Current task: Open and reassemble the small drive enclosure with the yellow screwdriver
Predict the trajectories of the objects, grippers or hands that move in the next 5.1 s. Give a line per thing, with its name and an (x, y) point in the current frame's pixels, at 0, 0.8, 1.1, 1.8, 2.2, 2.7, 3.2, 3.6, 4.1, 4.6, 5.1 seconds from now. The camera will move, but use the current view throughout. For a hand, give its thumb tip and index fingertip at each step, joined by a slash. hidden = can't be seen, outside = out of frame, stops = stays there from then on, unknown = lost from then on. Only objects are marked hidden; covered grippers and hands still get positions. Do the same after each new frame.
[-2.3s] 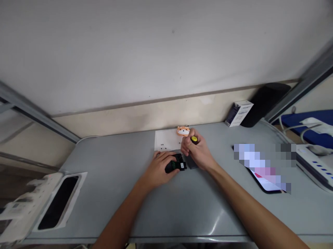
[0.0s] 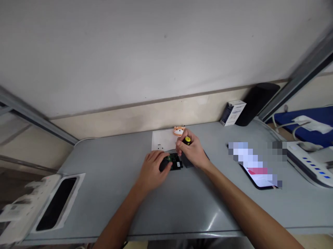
left hand: (169, 162)/(170, 158) (174, 168)/(174, 159) (175, 169)/(173, 161) stops
right hand: (175, 140)/(181, 143) (183, 131)/(173, 136) (180, 136)/(184, 141) (190, 126)/(179, 134) (183, 134)/(184, 141) (177, 137)/(186, 140) (179, 137)/(187, 141) (183, 133)/(185, 140) (184, 134)/(184, 139) (186, 131)/(184, 135) (186, 131)/(184, 135)

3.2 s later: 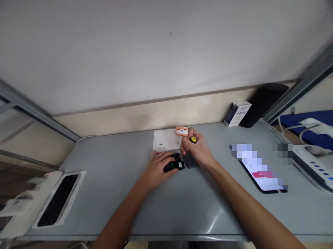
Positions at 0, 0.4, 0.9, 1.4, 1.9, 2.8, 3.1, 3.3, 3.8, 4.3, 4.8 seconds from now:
yellow and black screwdriver: (191, 141) (185, 144) (185, 143) (184, 141) (185, 143) (188, 141) (185, 144) (188, 143) stops
right hand: (182, 136)/(189, 140) (187, 133)/(188, 140) (187, 133)/(186, 138) (189, 131)/(187, 134) (189, 130)/(187, 135) (192, 127)/(185, 136) (188, 135)/(187, 139) (190, 131)/(183, 135) (194, 128)/(184, 135) (195, 126)/(182, 133) (196, 127)/(185, 136)

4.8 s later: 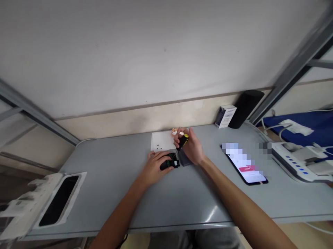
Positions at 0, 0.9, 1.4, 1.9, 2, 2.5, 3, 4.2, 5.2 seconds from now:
yellow and black screwdriver: (183, 140) (184, 142) (181, 141) (180, 141) (184, 141) (180, 143) (182, 144) (187, 134) (181, 139)
left hand: (173, 166)/(173, 162) (173, 167)/(173, 162) (173, 167)/(173, 162) (173, 166)/(173, 162) (173, 167)/(173, 162) (173, 167)/(173, 162) (173, 167)/(174, 162) (164, 156)/(166, 154) (163, 155)/(164, 156)
right hand: (188, 128)/(180, 136) (179, 134)/(185, 139) (185, 130)/(181, 137) (183, 132)/(181, 137) (182, 133)/(185, 139) (183, 131)/(181, 138) (181, 133)/(175, 140) (188, 126)/(186, 133) (182, 129)/(179, 137)

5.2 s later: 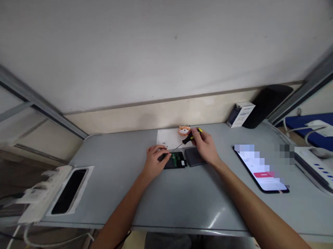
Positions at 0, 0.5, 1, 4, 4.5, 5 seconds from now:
yellow and black screwdriver: (189, 138) (184, 140) (183, 141) stops
left hand: (169, 153)/(170, 154) (159, 151)/(163, 153) (161, 152)/(166, 154) unknown
right hand: (191, 127)/(187, 136) (184, 133)/(182, 139) (182, 135)/(180, 140) stops

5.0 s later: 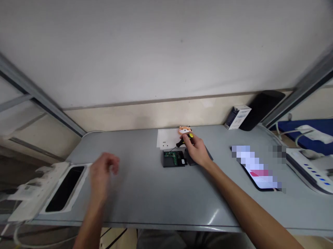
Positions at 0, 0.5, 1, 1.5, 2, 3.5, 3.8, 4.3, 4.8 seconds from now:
left hand: (111, 152)/(118, 161) (162, 149)/(168, 145) (162, 150)/(168, 146) (164, 152)/(169, 149) (164, 152)/(170, 150) (162, 153)/(168, 146) (164, 153)/(170, 149) stops

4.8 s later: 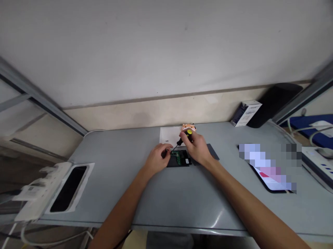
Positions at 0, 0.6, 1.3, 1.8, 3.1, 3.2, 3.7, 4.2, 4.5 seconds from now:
yellow and black screwdriver: (182, 139) (173, 134) (175, 135) (178, 137) (181, 137) (182, 136) (177, 138) (179, 136) (181, 135)
right hand: (179, 132)/(181, 138) (167, 128)/(175, 135) (174, 127)/(166, 128) (182, 125)/(179, 132) (186, 123)/(183, 130) (185, 122)/(183, 130) (174, 131)/(174, 136) (178, 128)/(177, 135) (180, 127)/(179, 135)

